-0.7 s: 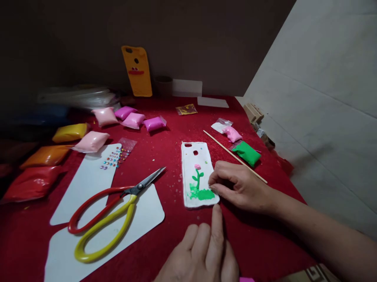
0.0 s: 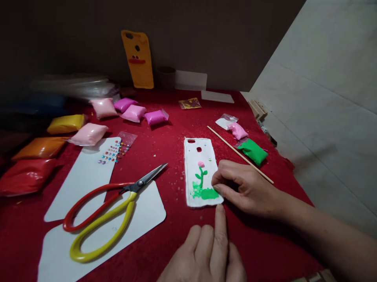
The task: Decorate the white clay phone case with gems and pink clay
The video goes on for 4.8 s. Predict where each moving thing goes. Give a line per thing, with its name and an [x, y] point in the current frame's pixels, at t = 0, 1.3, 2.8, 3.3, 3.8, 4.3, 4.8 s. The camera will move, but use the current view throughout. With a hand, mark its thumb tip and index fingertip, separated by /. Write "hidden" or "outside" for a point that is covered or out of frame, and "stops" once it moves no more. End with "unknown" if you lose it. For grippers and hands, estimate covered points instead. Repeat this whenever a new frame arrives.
pink plastic sculpting tool: hidden hidden hidden hidden [114, 172] [122, 176] [121, 176]
right hand: [220, 185]/[217, 190] [220, 182]/[217, 187] [228, 158]/[225, 155] [204, 131]/[200, 127] [141, 124]/[130, 125] [120, 135]/[119, 139] [122, 144]/[109, 143]

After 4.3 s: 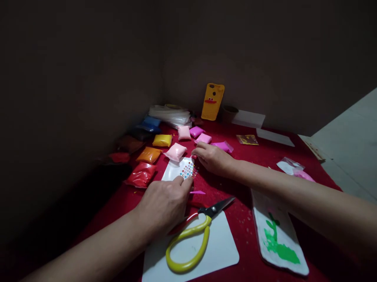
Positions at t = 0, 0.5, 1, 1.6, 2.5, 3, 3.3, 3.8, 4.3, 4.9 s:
pink plastic sculpting tool: [197, 193] [196, 192] [197, 192] [198, 193] [188, 168] [185, 167] [181, 164] [181, 160] [199, 154] [200, 162]
left hand: [179, 191]/[190, 183] [180, 191]/[189, 185] [179, 192]/[190, 184] [179, 193]/[189, 186] [193, 170]/[194, 173] [192, 170]/[193, 172] [193, 168]/[193, 175] [192, 166]/[187, 177] [195, 156]/[190, 153] [197, 167]/[194, 162]
right hand: [196, 155]/[193, 158] [199, 164]/[189, 161] [203, 159]/[197, 153] [200, 154]/[197, 146] [191, 170]/[194, 162] [192, 172]/[195, 163] [189, 170]/[195, 163] [189, 171]/[194, 164] [209, 177]/[198, 180] [206, 181]/[199, 176]

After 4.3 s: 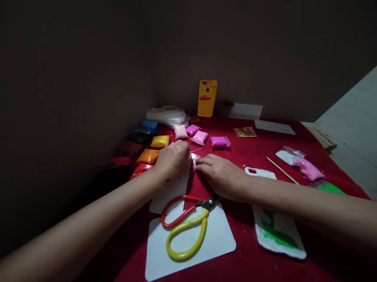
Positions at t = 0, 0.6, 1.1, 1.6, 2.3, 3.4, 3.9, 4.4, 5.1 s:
pink plastic sculpting tool: [195, 150] [198, 159] [189, 141] [231, 159] [244, 179] [237, 176] [240, 177] [247, 179] [249, 186]
left hand: [191, 153]/[187, 151] [195, 163]/[191, 159] [191, 149]/[188, 156] [238, 178]/[227, 179] [254, 190]/[252, 204] [240, 188]/[234, 200] [245, 191]/[243, 205] [252, 191]/[247, 201] [259, 201]/[265, 216]
right hand: [206, 172]/[195, 176] [202, 176]/[196, 172] [208, 176]/[199, 174] [309, 179]/[293, 178] [306, 201]/[301, 193] unknown

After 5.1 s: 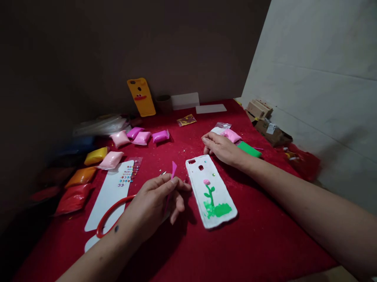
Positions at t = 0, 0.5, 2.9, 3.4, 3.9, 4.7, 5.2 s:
white clay phone case with flower: [210, 190] [210, 190] [210, 190] [210, 190] [210, 190] [210, 190] [215, 201]
right hand: [203, 139]/[203, 146] [202, 143]/[201, 149] [206, 147]/[205, 153] [207, 146]/[208, 154] [207, 147]/[211, 154] [217, 157]/[215, 165] [214, 157]/[211, 162]

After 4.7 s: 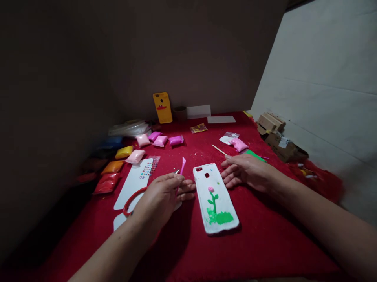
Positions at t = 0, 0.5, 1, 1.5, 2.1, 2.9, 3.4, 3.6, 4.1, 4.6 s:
white clay phone case with flower: [214, 197] [221, 195] [223, 194] [224, 192] [226, 192] [226, 191] [223, 189] [224, 190] stops
pink plastic sculpting tool: [182, 167] [187, 165] [191, 158] [209, 155] [215, 155] [216, 153] [212, 155] stops
left hand: [185, 179]/[184, 180] [190, 178]/[190, 178] [194, 169]/[193, 174] [201, 165]/[203, 167] [206, 167]/[210, 167] [208, 164]/[211, 165] [201, 163]/[207, 162] [201, 159]/[204, 165] [199, 155]/[204, 162] [199, 154]/[204, 161]
right hand: [224, 160]/[222, 167] [221, 160]/[218, 163] [223, 159]/[222, 158] [222, 155]/[223, 157] [224, 155]/[227, 159] [224, 153]/[228, 158] [224, 153]/[224, 155] [224, 154]/[223, 154] [225, 153]/[225, 155] [226, 151]/[227, 155]

